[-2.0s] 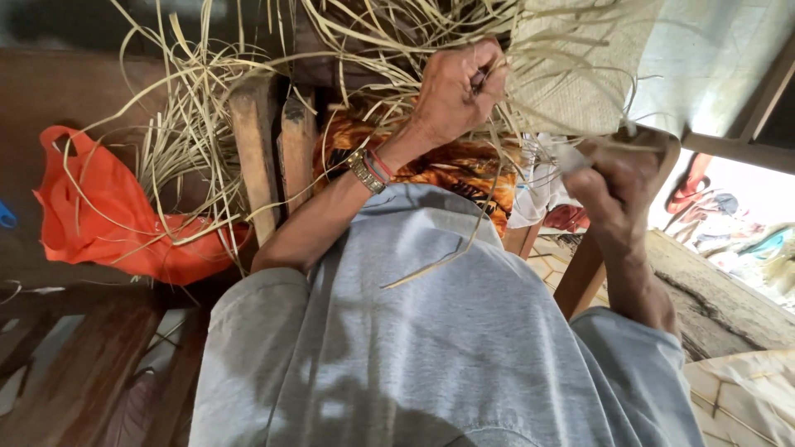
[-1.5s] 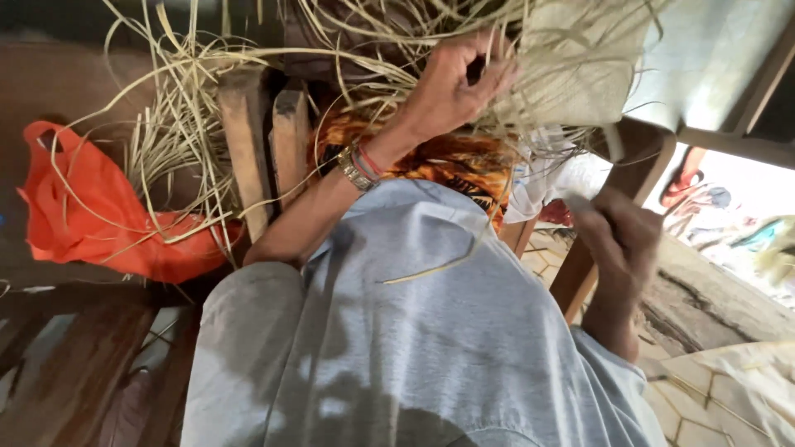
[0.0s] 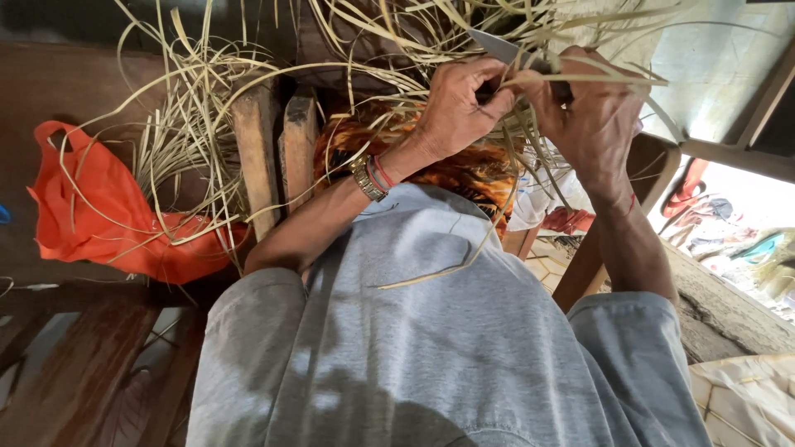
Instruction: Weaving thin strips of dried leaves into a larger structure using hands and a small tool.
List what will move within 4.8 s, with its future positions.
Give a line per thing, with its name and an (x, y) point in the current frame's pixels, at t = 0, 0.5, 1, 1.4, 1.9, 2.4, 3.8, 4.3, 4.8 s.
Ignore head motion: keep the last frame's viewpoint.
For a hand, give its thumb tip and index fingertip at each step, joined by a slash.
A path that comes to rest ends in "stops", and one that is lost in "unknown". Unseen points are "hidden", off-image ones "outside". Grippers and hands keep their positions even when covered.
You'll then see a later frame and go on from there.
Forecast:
small knife: (512, 56) (539, 81) (634, 112) (667, 149) hidden hidden hidden hidden hidden
woven leaf mat with loose strip ends: (559, 56) (568, 57) (578, 78) (575, 80) (572, 79) (569, 85) (560, 73) (553, 90) (566, 91)
left hand: (515, 88)/(522, 77) (512, 90)/(529, 79) (522, 89)/(522, 97) (523, 75)/(505, 88) (513, 70)/(505, 60) (516, 77)/(499, 83) (512, 77)/(496, 79) (486, 123)/(496, 103) (482, 126)/(497, 113)
right hand: (526, 78)/(547, 70) (562, 117)/(571, 89) (624, 137)/(631, 188) (653, 166)/(633, 187) (523, 217)/(518, 221) (556, 223)/(549, 212) (564, 116)/(562, 121) (533, 110)/(528, 105) (516, 123)/(511, 117)

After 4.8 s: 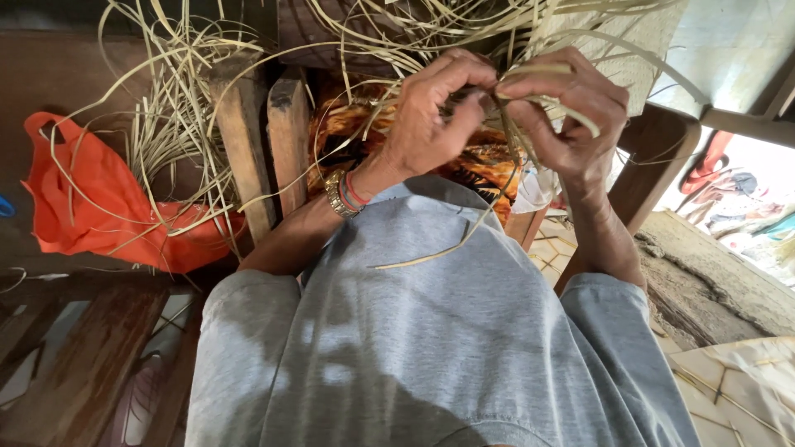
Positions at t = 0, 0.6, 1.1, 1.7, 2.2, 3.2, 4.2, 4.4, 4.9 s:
woven leaf mat with loose strip ends: (571, 60) (573, 51) (574, 60) (587, 58) (593, 51) (603, 57) (598, 58) (594, 63) (587, 62)
left hand: (478, 102)/(495, 87) (494, 81)/(488, 77) (500, 69)/(498, 69) (513, 77)/(501, 72) (473, 55)/(480, 36) (490, 23)/(495, 30) (508, 57)/(495, 54) (486, 65)/(475, 65) (470, 72)/(482, 63)
right hand: (515, 98)/(510, 91) (519, 67)/(521, 69) (526, 38)/(543, 60) (519, 49)/(518, 36) (503, 33)/(509, 28) (533, 36)/(523, 41) (513, 49)/(530, 37) (511, 58)/(524, 39) (508, 72)/(526, 58)

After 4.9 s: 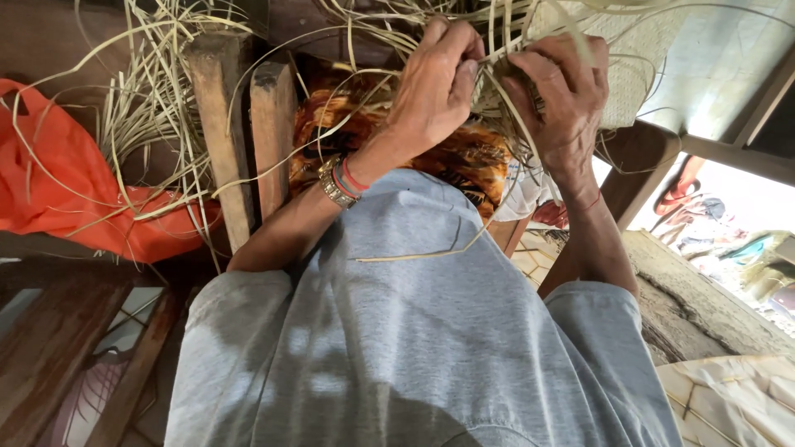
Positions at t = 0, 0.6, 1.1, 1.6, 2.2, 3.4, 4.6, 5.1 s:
woven leaf mat with loose strip ends: (576, 65) (573, 63) (590, 43) (591, 40) (574, 57) (570, 63) (565, 63) (571, 54)
left hand: (462, 68)/(474, 60) (493, 92)/(491, 79) (503, 90)/(496, 81) (506, 82)/(490, 85) (494, 67)/(480, 90) (488, 80)/(495, 70) (488, 71)/(485, 63) (492, 65)/(496, 69)
right hand: (499, 69)/(517, 56) (492, 86)/(507, 84) (499, 51)/(533, 58) (546, 54)/(555, 76) outside/(687, 5) (513, 50)/(514, 55) (493, 49)/(503, 55) (493, 80)/(502, 83)

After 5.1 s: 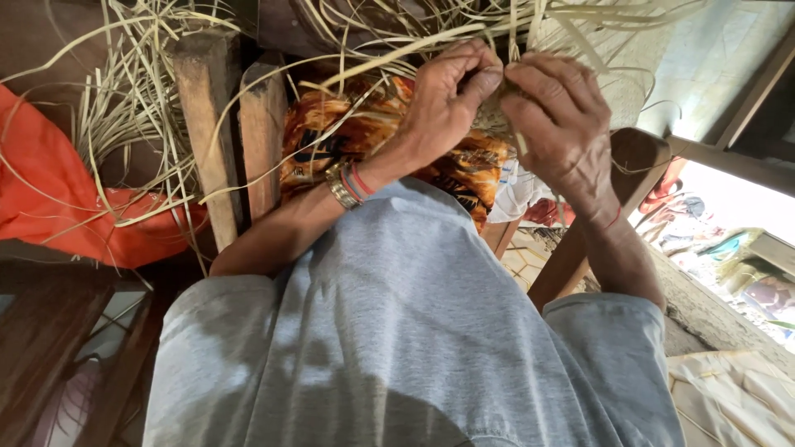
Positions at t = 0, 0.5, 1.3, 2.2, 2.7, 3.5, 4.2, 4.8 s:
woven leaf mat with loose strip ends: (574, 68) (584, 62) (578, 72) (572, 72) (574, 72) (570, 69) (577, 90) (574, 79)
left hand: (494, 76)/(498, 80) (485, 80)/(489, 81) (498, 105)/(510, 97) (491, 90)/(485, 97) (494, 76)/(502, 81) (499, 83)/(493, 68) (507, 85)/(498, 81) (506, 101)/(498, 100)
right hand: (495, 91)/(505, 95) (499, 104)/(517, 94) (528, 87)/(522, 101) (516, 79)/(517, 74) (507, 78)/(515, 83) (522, 97)/(533, 104) (617, 143)/(613, 146) (511, 107)/(527, 114)

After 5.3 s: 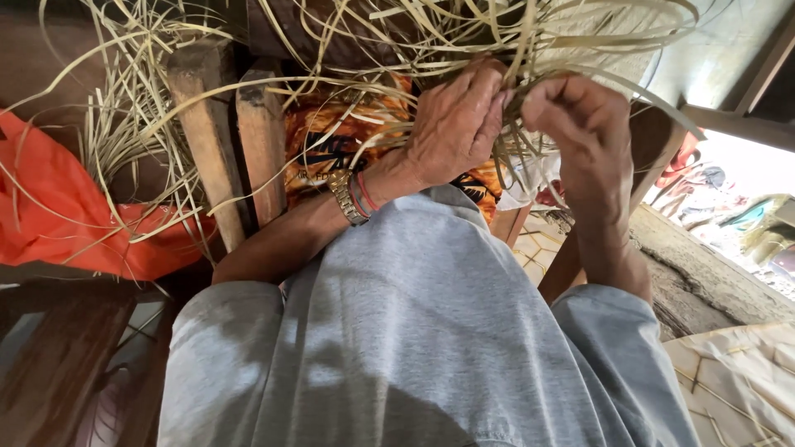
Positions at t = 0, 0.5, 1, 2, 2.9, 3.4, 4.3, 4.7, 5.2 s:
woven leaf mat with loose strip ends: (571, 65) (557, 63) (566, 63) (563, 68) (568, 62) (558, 61) (565, 69) (562, 74) (553, 75)
left hand: (504, 96)/(496, 98) (490, 93)/(476, 115) (486, 87)/(463, 114) (501, 75)/(481, 89) (489, 91)/(478, 76) (493, 74)/(478, 59) (469, 109)/(476, 106) (473, 108)/(466, 127) (443, 96)/(456, 89)
right hand: (535, 106)/(525, 112) (607, 128)/(590, 133) (507, 75)/(521, 70) (583, 137)/(560, 147) (519, 85)/(514, 74) (527, 114)/(542, 111) (509, 98)/(508, 84) (476, 110)/(488, 85) (466, 107)/(476, 92)

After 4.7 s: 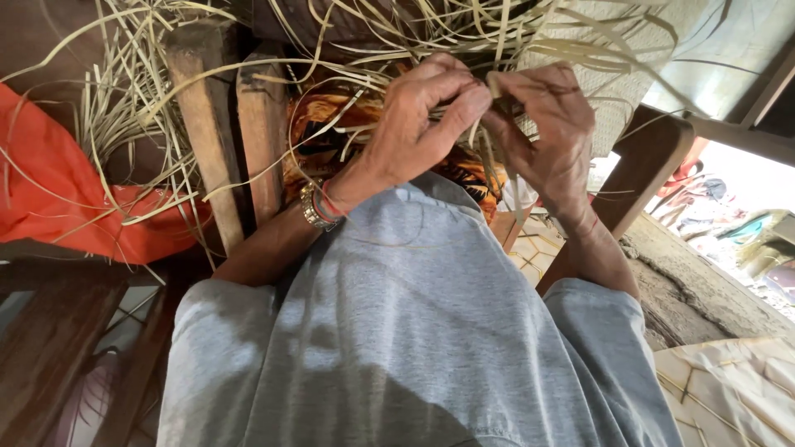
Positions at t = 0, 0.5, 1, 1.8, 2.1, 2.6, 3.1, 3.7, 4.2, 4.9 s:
woven leaf mat with loose strip ends: (576, 75) (566, 76) (575, 74) (571, 76) (573, 78) (568, 84) (566, 81) (557, 83) (557, 80) (565, 83)
left hand: (484, 105)/(475, 125) (452, 92)/(466, 85) (465, 124)/(479, 95) (490, 103)/(481, 106) (496, 97)/(493, 97) (487, 89)/(474, 102) (470, 93)/(474, 93) (489, 83)/(480, 98) (475, 92)/(483, 90) (500, 94)/(489, 109)
right hand: (485, 108)/(499, 83) (475, 104)/(486, 89) (482, 103)/(493, 98) (539, 73)/(542, 83) (553, 72)/(551, 79) (716, 23)/(691, 42) (495, 67)/(502, 62) (533, 46)/(548, 57) (493, 79)/(514, 79) (503, 113)/(527, 109)

